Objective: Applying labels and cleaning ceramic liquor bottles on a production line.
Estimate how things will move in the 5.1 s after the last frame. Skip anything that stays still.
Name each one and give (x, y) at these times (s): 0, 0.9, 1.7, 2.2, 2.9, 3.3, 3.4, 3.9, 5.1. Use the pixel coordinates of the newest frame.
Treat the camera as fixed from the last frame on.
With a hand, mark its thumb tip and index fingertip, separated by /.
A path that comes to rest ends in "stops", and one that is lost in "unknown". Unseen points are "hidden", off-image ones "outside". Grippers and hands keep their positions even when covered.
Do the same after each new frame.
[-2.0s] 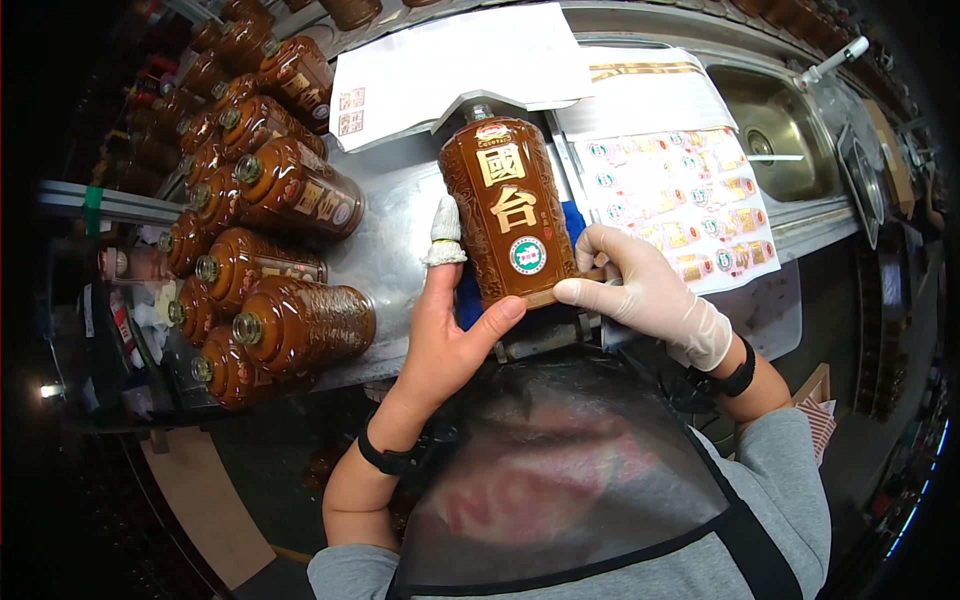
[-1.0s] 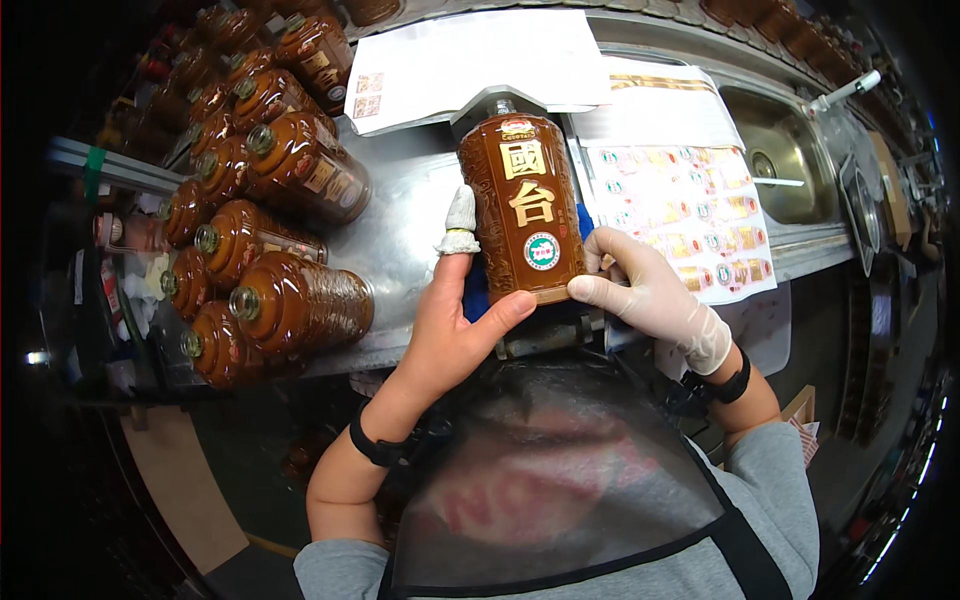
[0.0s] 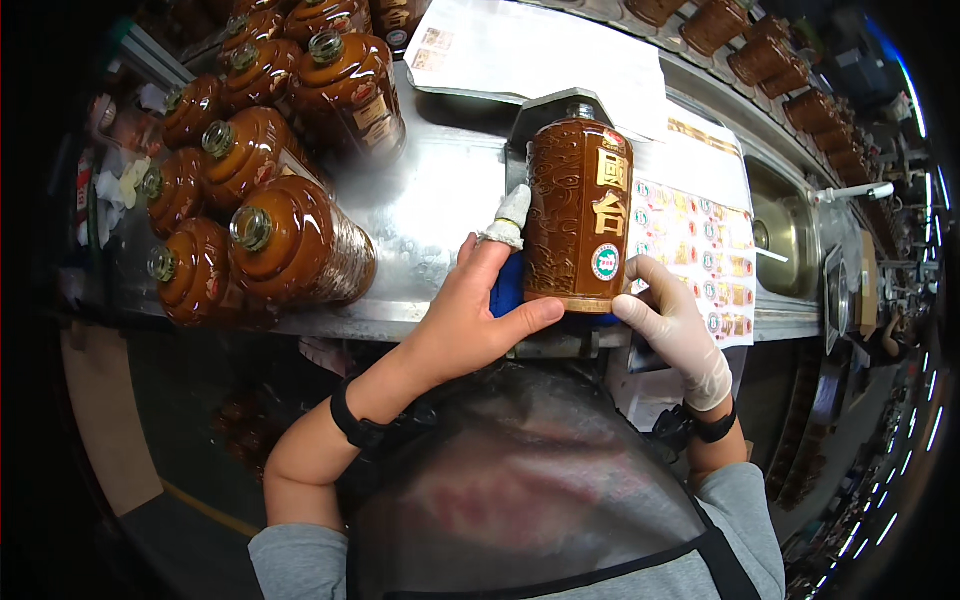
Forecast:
thin gold label strip: (590, 304) (588, 302) (615, 301) (596, 296) (576, 296) (582, 297) (589, 295) (590, 293) (604, 300)
left hand: (560, 309)/(533, 211) (533, 289)/(523, 211) (563, 375)/(543, 330) (518, 357)/(520, 301) (519, 363)/(527, 295) (540, 363)/(565, 303) (549, 360)/(572, 306) (586, 299)/(602, 226) (521, 349)/(529, 290)
right hand: (607, 302)/(622, 295) (615, 298)/(621, 283) (612, 296)/(622, 288) (615, 291)/(621, 283) (600, 293)/(619, 294) (598, 293)/(611, 293) (601, 289)/(610, 290) (622, 293)/(608, 278) (666, 310)/(673, 302)

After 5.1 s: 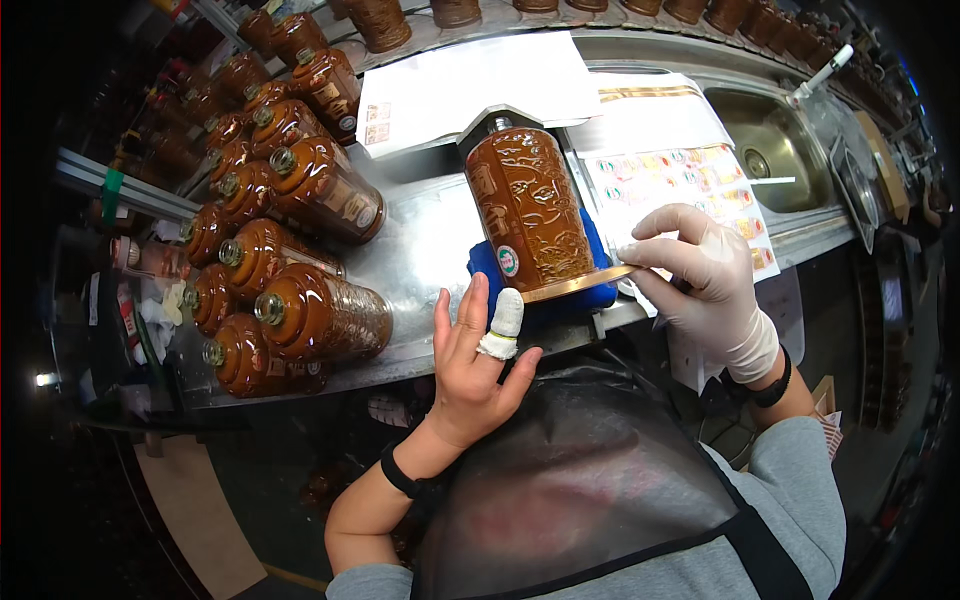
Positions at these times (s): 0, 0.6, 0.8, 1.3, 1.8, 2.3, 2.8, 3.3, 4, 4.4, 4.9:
brown embossed liquor bottle: (530, 210) (530, 208) (528, 207) (529, 204) (533, 210) (536, 206) (539, 191) (542, 209) (532, 207) stops
blue-grey squeegee card: hidden hidden hidden hidden hidden hidden hidden hidden (652, 317) (671, 338) (682, 329)
left hand: (530, 352)/(513, 296) (542, 347)/(542, 290) (553, 339)/(553, 295) (552, 283)/(543, 215) (517, 349)/(503, 301) (528, 334)/(535, 292) (559, 291)/(563, 241) (520, 311)/(507, 253) (520, 339)/(512, 291) (526, 334)/(499, 276) (520, 317)/(509, 262)
right hand: (638, 269)/(637, 259) (639, 266)/(636, 254) (638, 263)/(636, 253) (633, 270)/(631, 260) (636, 275)/(638, 262) (625, 272)/(626, 265) (617, 270)/(620, 262) (616, 265)/(603, 256) (609, 276)/(610, 262) (627, 280)/(624, 249) (646, 269)/(643, 235)

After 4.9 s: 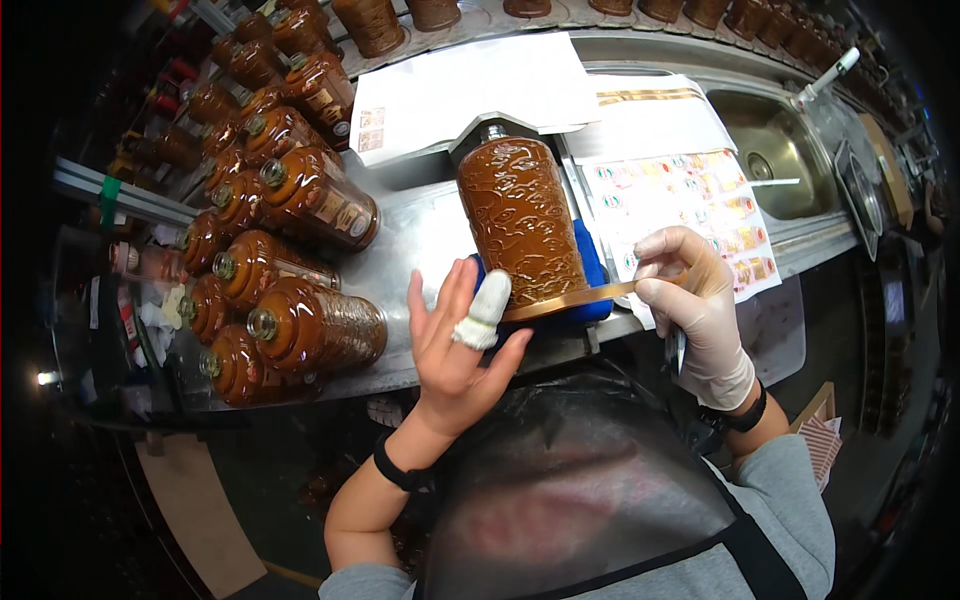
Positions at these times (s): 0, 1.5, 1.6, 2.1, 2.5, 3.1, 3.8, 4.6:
thin gold label strip: (571, 298) (598, 290) (620, 278) (567, 302) (570, 300) (574, 296) (563, 304) hidden
blue-grey squeegee card: (675, 348) (650, 334) (644, 330) (649, 345) (638, 340) stops
left hand: (512, 330)/(500, 277) (549, 333)/(567, 297) (565, 317)/(584, 285) (515, 346)/(494, 299) (522, 342)/(524, 302) (562, 302)/(563, 248) (516, 348)/(511, 307) (566, 306)/(573, 262)
right hand: (640, 285)/(638, 250) (619, 284)/(609, 256) (612, 286)/(604, 256) (614, 288)/(604, 258) (602, 284)/(594, 256) stops

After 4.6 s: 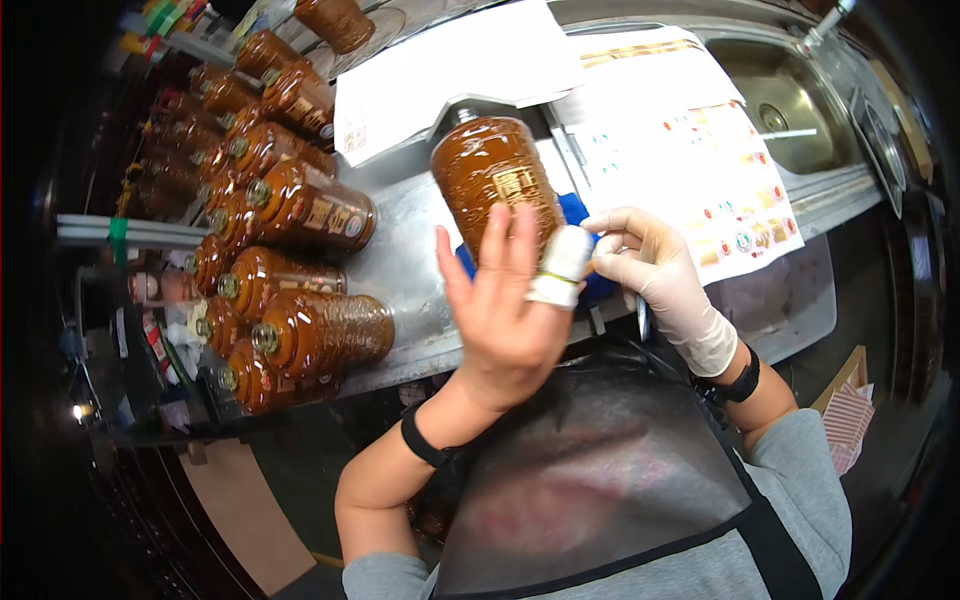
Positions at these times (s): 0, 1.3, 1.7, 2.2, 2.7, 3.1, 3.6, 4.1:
thin gold label strip: hidden (561, 283) (544, 292) (553, 290) (561, 286) (558, 286) (538, 296) (567, 283)
blue-grey squeegee card: (642, 316) (639, 322) (640, 340) (642, 337) (640, 333) (645, 315) (628, 337) (593, 309)
left hand: (564, 288)/(562, 242) (555, 299)/(558, 267) (515, 307)/(467, 249) (518, 342)/(500, 300) (528, 332)/(522, 290) (562, 308)/(572, 269) (520, 301)/(469, 243) (520, 346)/(499, 296)
right hand: (599, 260)/(586, 228) (595, 270)/(580, 234) (590, 276)/(573, 237) (593, 276)/(577, 235) (591, 272)/(577, 234) (599, 263)/(584, 227) (581, 271)/(581, 247) (541, 298)/(569, 233)

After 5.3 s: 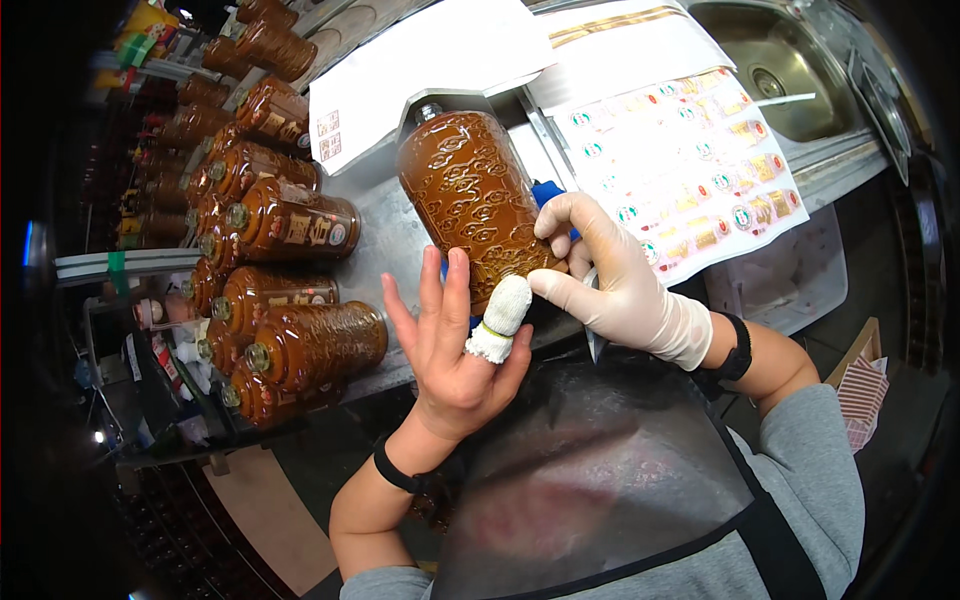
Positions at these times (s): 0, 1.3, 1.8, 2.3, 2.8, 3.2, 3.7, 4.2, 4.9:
thin gold label strip: (555, 268) (496, 291) (518, 282) (525, 284) (519, 292) stops
blue-grey squeegee card: (594, 333) (556, 287) (570, 289) (600, 276) (596, 279) (606, 270) (606, 269) (607, 264) (587, 291)
left hand: (516, 328)/(511, 288) (492, 280)/(463, 218) (519, 273)/(500, 204) (529, 267)/(470, 210) (531, 273)/(455, 216) (502, 287)/(421, 236) (514, 283)/(428, 224) (506, 285)/(444, 232) (525, 288)/(457, 229)
right hand: (544, 278)/(547, 232) (548, 284)/(545, 250) (561, 281)/(558, 251) (585, 256)/(586, 234) (581, 261)/(582, 238) (593, 254)/(594, 234) (591, 252)/(590, 233) (592, 247)/(592, 225) (587, 268)/(586, 246)

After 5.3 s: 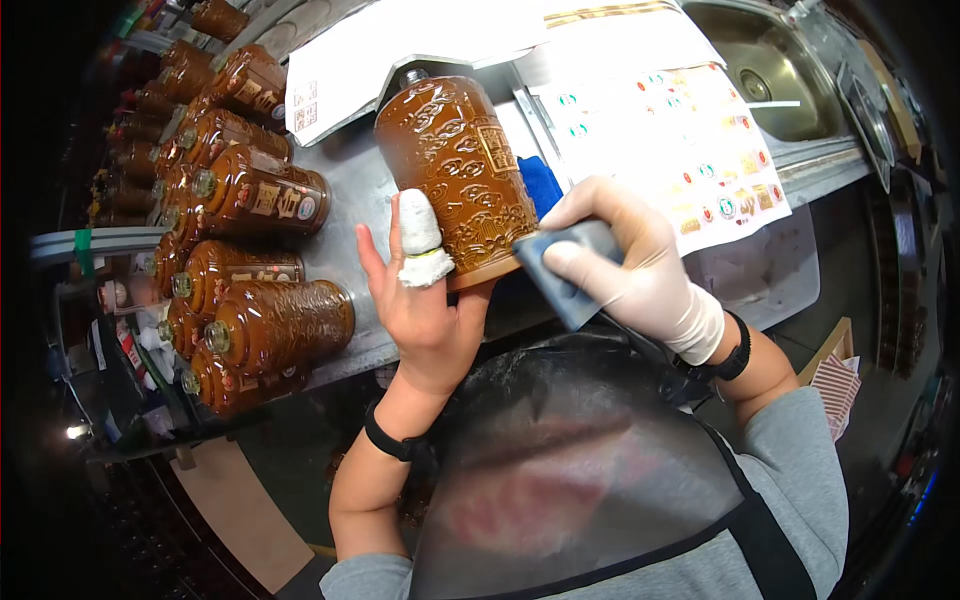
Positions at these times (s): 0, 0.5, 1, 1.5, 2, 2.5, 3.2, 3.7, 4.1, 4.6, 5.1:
thin gold label strip: (487, 273) (501, 267) (500, 268) (499, 268) (501, 265) (487, 272) (520, 254) (513, 257) (507, 260) (499, 264) (498, 263)
blue-grey squeegee card: (569, 270) (584, 248) (587, 251) (585, 253) (589, 241) (562, 268) (608, 230) (618, 257) (553, 262) (594, 246) (591, 258)
left hand: (482, 265)/(431, 206) (458, 267)/(435, 220) (485, 255)/(421, 193) (487, 260)/(418, 201) (484, 272)/(435, 216) (481, 266)/(438, 225) (495, 320)/(472, 270) (531, 278)/(534, 234) (498, 259)/(485, 174) (497, 264)/(407, 200) (491, 253)/(404, 193)
right hand: (569, 243)/(570, 223) (565, 231)/(567, 210) (566, 221)/(569, 207) (568, 224)/(571, 211) (573, 226)/(573, 210) (561, 239)/(560, 219) (604, 173)/(594, 185) (602, 195)/(595, 199) (558, 254)/(545, 222) (583, 228)/(581, 204) (579, 234)/(576, 216)

